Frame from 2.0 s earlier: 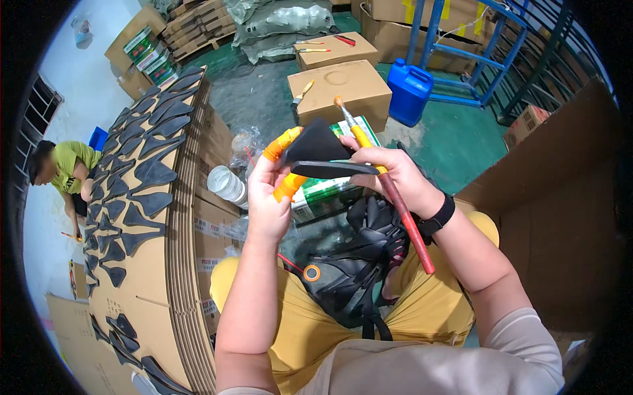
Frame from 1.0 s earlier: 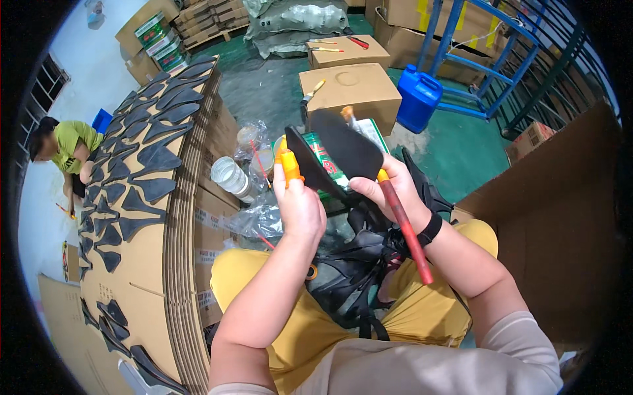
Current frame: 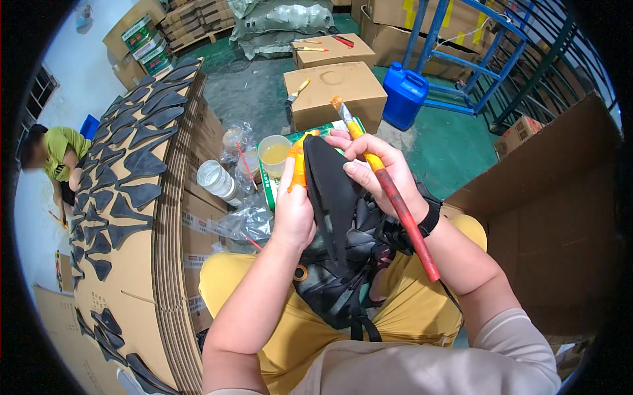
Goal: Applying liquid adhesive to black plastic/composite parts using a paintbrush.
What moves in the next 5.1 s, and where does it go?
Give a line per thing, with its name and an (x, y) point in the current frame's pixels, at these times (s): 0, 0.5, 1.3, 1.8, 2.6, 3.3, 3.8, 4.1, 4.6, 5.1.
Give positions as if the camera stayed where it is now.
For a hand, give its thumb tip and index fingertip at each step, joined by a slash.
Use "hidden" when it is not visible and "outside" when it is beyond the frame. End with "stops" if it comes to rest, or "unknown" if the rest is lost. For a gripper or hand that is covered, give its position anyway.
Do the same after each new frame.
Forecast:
paintbrush with red and yellow handle: (382, 178) (374, 186) (364, 186) (343, 160) (312, 144) (307, 107) (296, 111) (323, 87) (330, 78) (330, 76)
black tapered plastic part: (318, 196) (313, 192) (306, 166) (284, 142) (270, 135) (230, 155) (229, 154) (238, 148) (250, 143) (246, 143)
black tapered plastic part: (334, 190) (329, 187) (319, 164) (297, 141) (280, 135) (236, 159) (236, 159) (243, 153) (254, 147) (252, 148)
left hand: (301, 158)/(320, 139) (306, 176)/(312, 155) (329, 181)/(317, 156) (299, 156)/(287, 136) (281, 149)/(272, 129) (231, 163)/(226, 146) (230, 166)/(226, 150) (236, 160)/(234, 142) (245, 154)/(245, 137) (246, 155)/(244, 137)
right hand: (346, 169)/(347, 161) (340, 160)/(343, 155) (332, 163)/(341, 161) (309, 147)/(320, 146) (290, 138)/(298, 129) (280, 127)/(287, 129) (275, 134)/(280, 136) (301, 96)/(299, 104) (304, 87)/(303, 95) (306, 81)/(304, 89)

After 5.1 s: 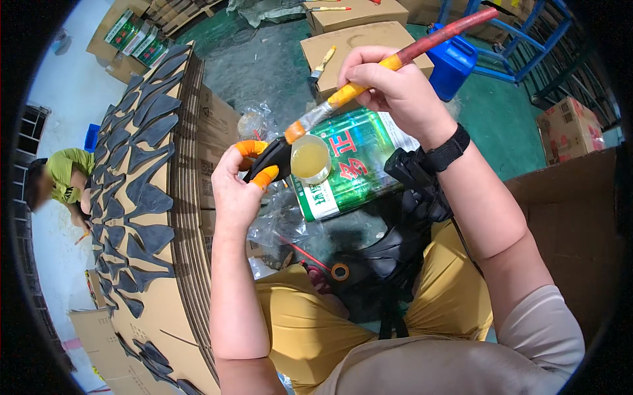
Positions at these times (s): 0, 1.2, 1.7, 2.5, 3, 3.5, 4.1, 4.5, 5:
paintbrush with red and yellow handle: (388, 65) (372, 57) (379, 64) (393, 64) (398, 82) (395, 95) (388, 112) (376, 120) (390, 123)
black tapered plastic part: (267, 158) (266, 158) (271, 158) (267, 162) (249, 155) (246, 162) (220, 160) (196, 166) (195, 156)
black tapered plastic part: (276, 163) (270, 169) (275, 169) (268, 173) (244, 165) (242, 170) (215, 169) (193, 175) (195, 164)
left hand: (269, 173)/(263, 150) (260, 173)/(252, 143) (263, 168)/(255, 139) (245, 171)/(246, 144) (210, 158)/(225, 134) (204, 152)/(215, 131) (180, 157)/(183, 139) (159, 171)/(158, 155) (163, 174)/(165, 159)
right hand: (349, 74)/(345, 85) (332, 58)/(323, 75) (334, 69)/(326, 86) (343, 71)/(337, 87) (343, 90)/(340, 107) (337, 89)/(330, 106) (339, 130)/(341, 148) (353, 112)/(346, 134) (372, 126)/(356, 126)

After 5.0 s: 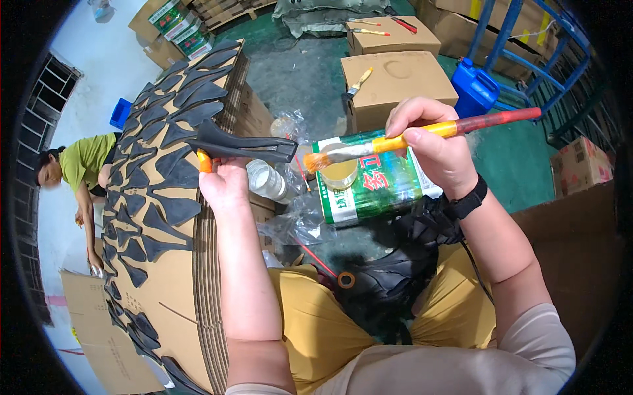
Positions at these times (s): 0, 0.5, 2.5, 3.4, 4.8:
paintbrush with red and yellow handle: (420, 133) (419, 125) (436, 100) (432, 99) (348, 171)
black tapered plastic part: (235, 142) (238, 145) (285, 120) (259, 121) (305, 138)
black tapered plastic part: (233, 150) (236, 153) (289, 128) (262, 133) (313, 142)
left hand: (202, 152)/(206, 139) (205, 151)/(210, 138) (271, 142)/(255, 120) (229, 165)/(235, 140) (318, 146)/(295, 133)
right hand: (407, 133)/(394, 132) (401, 122)/(387, 127) (406, 93)/(395, 105) (409, 87)/(400, 94) (316, 158)/(338, 138)

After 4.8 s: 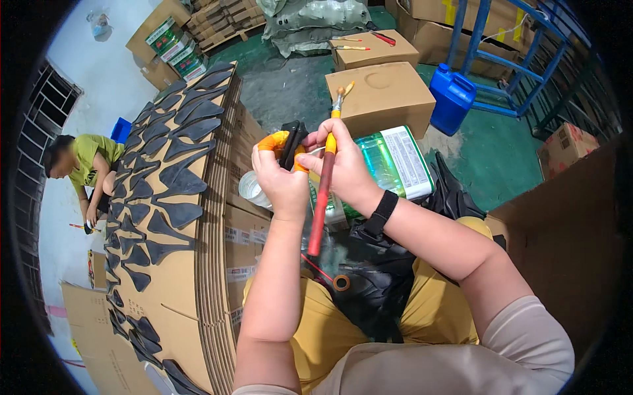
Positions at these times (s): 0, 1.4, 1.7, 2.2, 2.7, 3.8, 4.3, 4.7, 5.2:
paintbrush with red and yellow handle: (327, 168) (349, 151) (385, 98) (341, 136) (380, 100) (391, 91) (415, 92) (406, 87) (382, 100)
black tapered plastic part: (290, 143) (253, 178) (225, 164) (245, 151) (269, 146) (294, 137) (283, 137) (269, 141) (240, 154)
black tapered plastic part: (297, 146) (255, 184) (227, 171) (247, 159) (272, 152) (296, 143) (284, 145) (270, 149) (241, 160)
left hand: (302, 150)/(282, 140) (249, 185)/(238, 164) (201, 183)/(190, 165) (233, 172)/(215, 154) (259, 166)/(246, 149) (299, 149)/(286, 132) (268, 154)/(255, 134) (250, 163)/(233, 144) (214, 178)/(209, 156)
right hand: (299, 158)/(317, 141) (311, 138)/(319, 135) (353, 96)/(347, 115) (323, 157)/(330, 158) (354, 107)/(352, 118) (363, 89)/(358, 101) (386, 90)/(383, 99) (378, 85)/(372, 94) (350, 113)/(350, 121)

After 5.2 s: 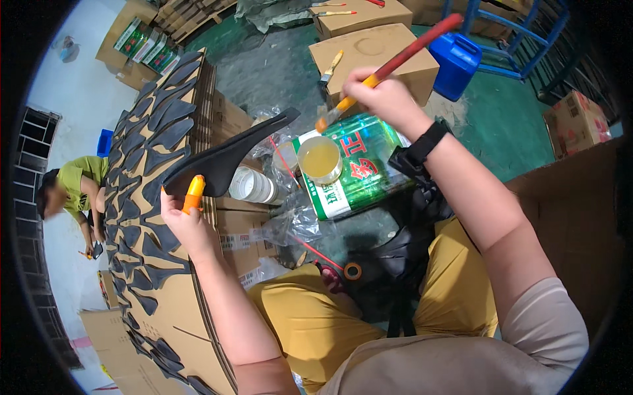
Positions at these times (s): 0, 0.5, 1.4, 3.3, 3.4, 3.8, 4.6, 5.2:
paintbrush with red and yellow handle: (384, 72) (359, 89) (376, 101) (402, 74) (392, 78) (354, 88) (382, 71) (378, 80)
black tapered plastic part: (218, 160) (232, 158) (252, 151) (219, 175) (220, 175) (229, 183) (276, 196) (291, 196)
black tapered plastic part: (221, 167) (233, 164) (254, 158) (220, 186) (221, 186) (234, 190) (286, 205) (301, 206)
left hand: (194, 195)/(184, 170) (200, 186)/(197, 168) (225, 162)/(226, 148) (183, 219)/(163, 197) (183, 218)/(163, 198) (216, 213)/(201, 204) (274, 231)/(270, 225) (280, 237)/(279, 232)
right hand: (345, 92)/(345, 101) (331, 118)/(339, 120) (318, 113)/(321, 119) (364, 86)/(366, 100) (354, 92)/(357, 105) (331, 122)/(335, 120) (359, 72)/(355, 89) (349, 86)/(345, 103)

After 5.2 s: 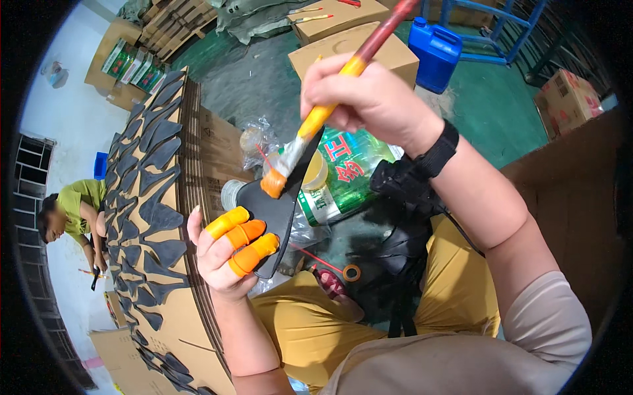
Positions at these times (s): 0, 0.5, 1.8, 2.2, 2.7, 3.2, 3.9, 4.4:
paintbrush with red and yellow handle: (341, 84) (397, 55) (413, 46) (475, 71) (349, 141) (430, 91) (388, 146) (401, 144)
black tapered plastic part: (272, 205) (260, 197) (248, 181) (231, 148) (308, 100) (330, 124) (359, 143) (367, 150)
black tapered plastic part: (283, 214) (268, 205) (253, 189) (237, 157) (315, 109) (391, 104) (378, 147) (390, 138)
left hand: (266, 246)/(264, 242) (245, 237)/(236, 243) (226, 225)/(206, 215) (212, 194)/(197, 180) (285, 143)/(275, 129) (331, 168)/(318, 136) (349, 183)/(352, 173) (364, 176)/(365, 170)
right hand: (312, 93)/(312, 111) (370, 60)/(369, 72) (392, 45)/(389, 54) (437, 35)/(416, 35) (322, 135)/(341, 124) (406, 105)/(419, 91) (390, 149)/(397, 131) (403, 145)/(405, 130)

